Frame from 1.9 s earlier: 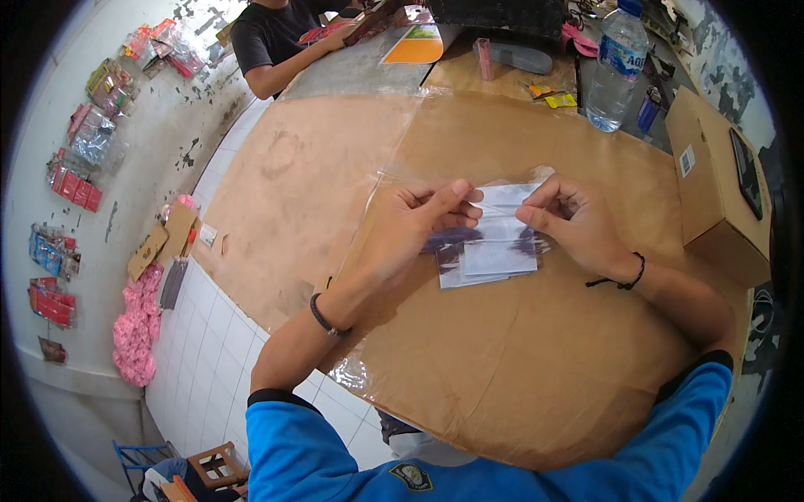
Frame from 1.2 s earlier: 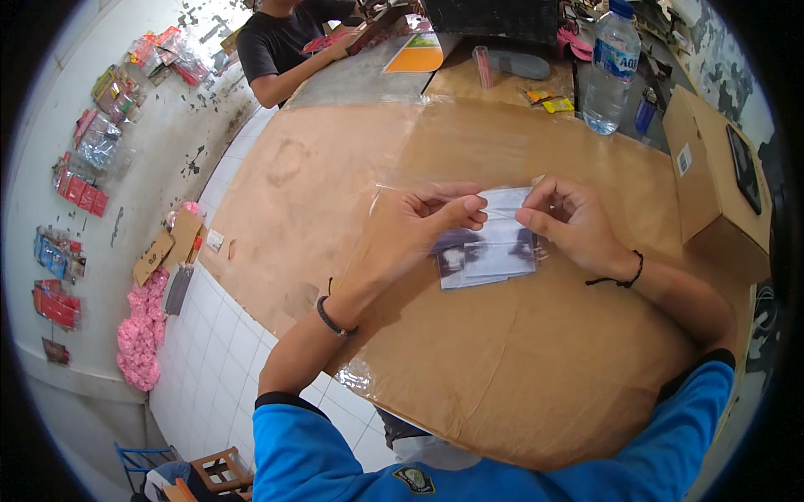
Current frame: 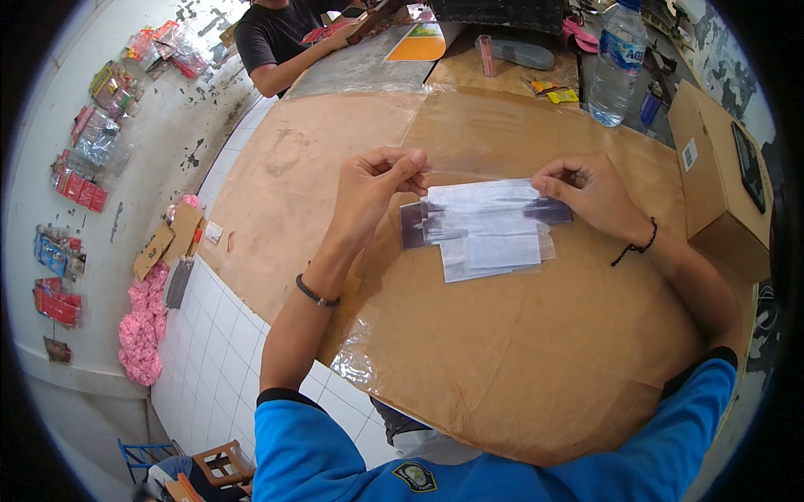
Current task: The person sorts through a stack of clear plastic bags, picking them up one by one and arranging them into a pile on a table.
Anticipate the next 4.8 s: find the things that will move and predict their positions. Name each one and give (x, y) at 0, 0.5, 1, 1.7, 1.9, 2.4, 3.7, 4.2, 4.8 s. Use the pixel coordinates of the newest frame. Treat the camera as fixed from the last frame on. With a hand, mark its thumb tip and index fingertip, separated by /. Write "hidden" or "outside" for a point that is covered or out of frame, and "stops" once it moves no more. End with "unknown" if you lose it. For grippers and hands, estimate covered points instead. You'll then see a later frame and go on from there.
single clear plastic bag: (484, 157) (480, 159) (475, 155) (473, 159) (487, 162) (483, 163) (310, 186) (319, 176) (315, 173)
left hand: (416, 153)/(422, 161) (422, 172)/(421, 177) (436, 180)/(435, 171) (435, 186)/(434, 163) (435, 182)/(433, 160) (446, 186)/(445, 181) (296, 175)/(292, 198) (288, 168)/(289, 190) (290, 169)/(291, 192)
right hand: (538, 183)/(534, 185) (542, 172)/(541, 175) (547, 163)/(548, 162) (549, 166)/(546, 162) (550, 168)/(545, 157) (540, 156)/(530, 141) (353, 135)/(366, 145) (344, 126)/(358, 134) (351, 124)/(358, 124)

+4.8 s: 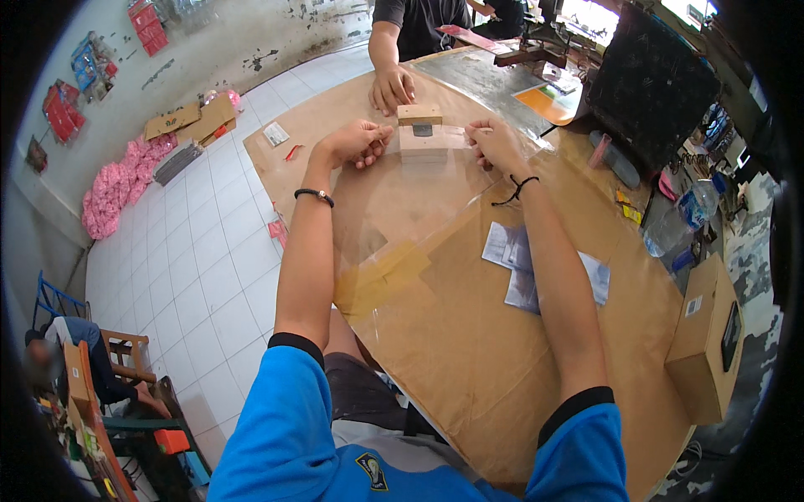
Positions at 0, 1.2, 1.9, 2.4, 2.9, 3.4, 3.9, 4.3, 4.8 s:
stack of clear T-shaped plastic bags: (525, 262) (525, 262) (534, 272) (516, 282) (519, 279) (528, 272) stops
left hand: (392, 128)/(379, 147) (378, 112)/(382, 132) (523, 260)/(539, 217) (504, 273)/(528, 233) (490, 274)/(523, 230) (514, 241)/(517, 225) (501, 267)/(525, 226) (513, 255)/(524, 226) (502, 276)/(524, 227)
right hand: (464, 128)/(467, 132) (498, 68)/(495, 74) (564, 277)/(572, 247) (553, 316)/(563, 254) (558, 322)/(562, 260) (580, 279)/(575, 251) (577, 278)/(574, 254) (578, 283)/(573, 253) (561, 299)/(566, 260)

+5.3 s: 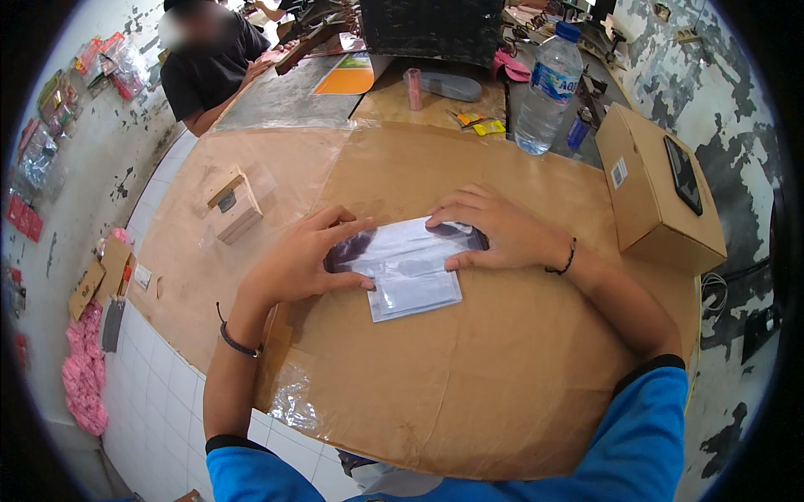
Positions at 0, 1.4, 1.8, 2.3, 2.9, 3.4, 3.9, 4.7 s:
left hand: (371, 288)/(370, 224) (370, 301)/(375, 232) (369, 300)/(374, 231) (370, 300)/(376, 230) (368, 300)/(376, 230) (367, 302)/(377, 229) (373, 300)/(383, 234) (360, 291)/(368, 227)
right hand: (450, 272)/(435, 228) (486, 485)/(463, 481) (489, 484)/(458, 481) (478, 476)/(454, 474) (491, 479)/(453, 473) (481, 446)/(441, 434) (450, 306)/(421, 230) (455, 315)/(420, 239)

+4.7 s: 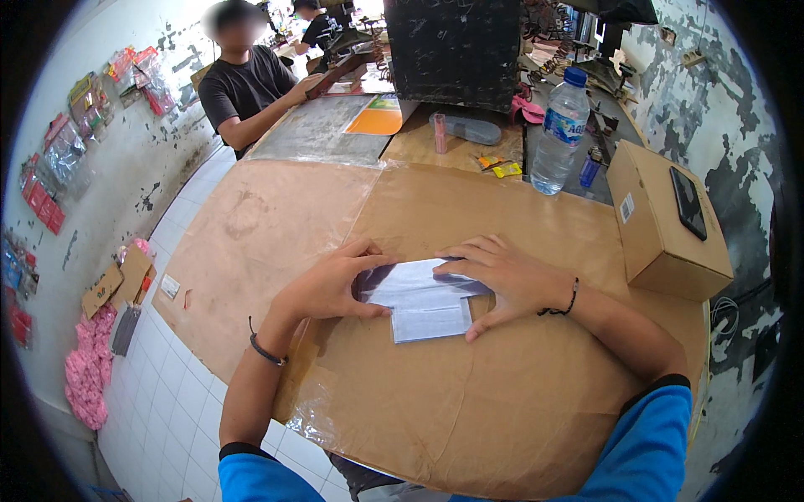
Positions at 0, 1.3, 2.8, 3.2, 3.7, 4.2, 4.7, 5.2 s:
left hand: (385, 318)/(394, 261) (388, 311)/(390, 263) (390, 306)/(396, 261) (390, 306)/(397, 262) (386, 307)/(393, 261) (356, 366)/(364, 319) outside outside
right hand: (472, 343)/(442, 273) (468, 343)/(442, 275) (534, 164)/(574, 147) (542, 164)/(565, 149) (535, 162)/(563, 145) (533, 160)/(568, 143) (548, 155)/(573, 143) (543, 151)/(568, 142)

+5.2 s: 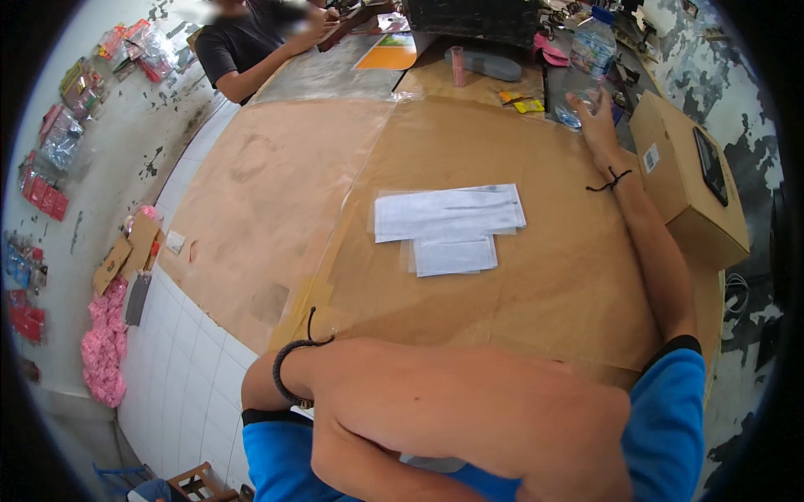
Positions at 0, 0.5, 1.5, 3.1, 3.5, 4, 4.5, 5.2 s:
single clear plastic bag: hidden (444, 217) (442, 213) (307, 178) (309, 166) (306, 160) (312, 156) (303, 156)
left hand: outside (402, 216)/(397, 164) (409, 217)/(408, 188) (277, 176)/(272, 199) (274, 167)/(270, 192) (271, 162)/(269, 185) (267, 161)/(269, 185) (309, 147)/(292, 127)
right hand: (563, 92)/(588, 87) (559, 100)/(593, 86) (560, 101)/(598, 84) (333, 140)/(347, 152) (335, 125)/(336, 123) (333, 118)/(339, 106) (335, 107)/(345, 100) (471, 192)/(462, 152)

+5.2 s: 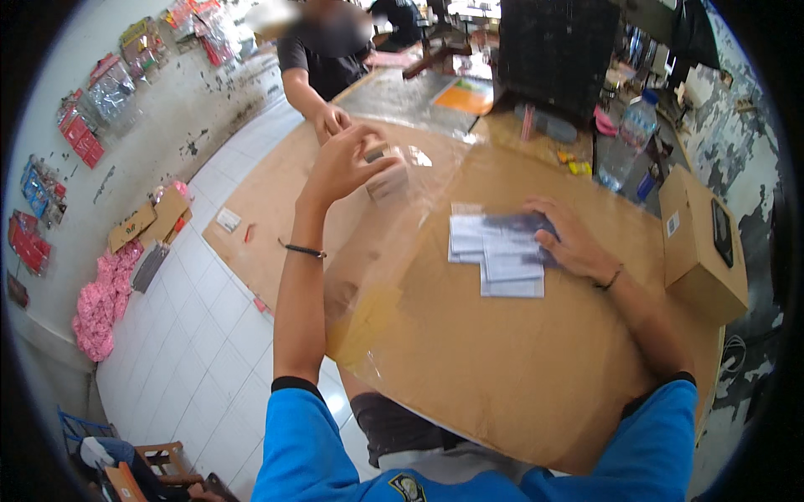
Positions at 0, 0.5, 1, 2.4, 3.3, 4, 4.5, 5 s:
left hand: (394, 164)/(379, 142) (464, 284)/(490, 217) (468, 279)/(486, 208) (473, 238)/(476, 203) (482, 232)/(488, 203) (473, 268)/(492, 209) (464, 257)/(488, 209) (462, 241)/(480, 190)
right hand: (528, 232)/(523, 197) (536, 292)/(527, 224) (539, 250)/(534, 227) (553, 236)/(543, 200) (543, 280)/(537, 210) (542, 285)/(537, 208) (543, 271)/(536, 220) (546, 255)/(547, 206)

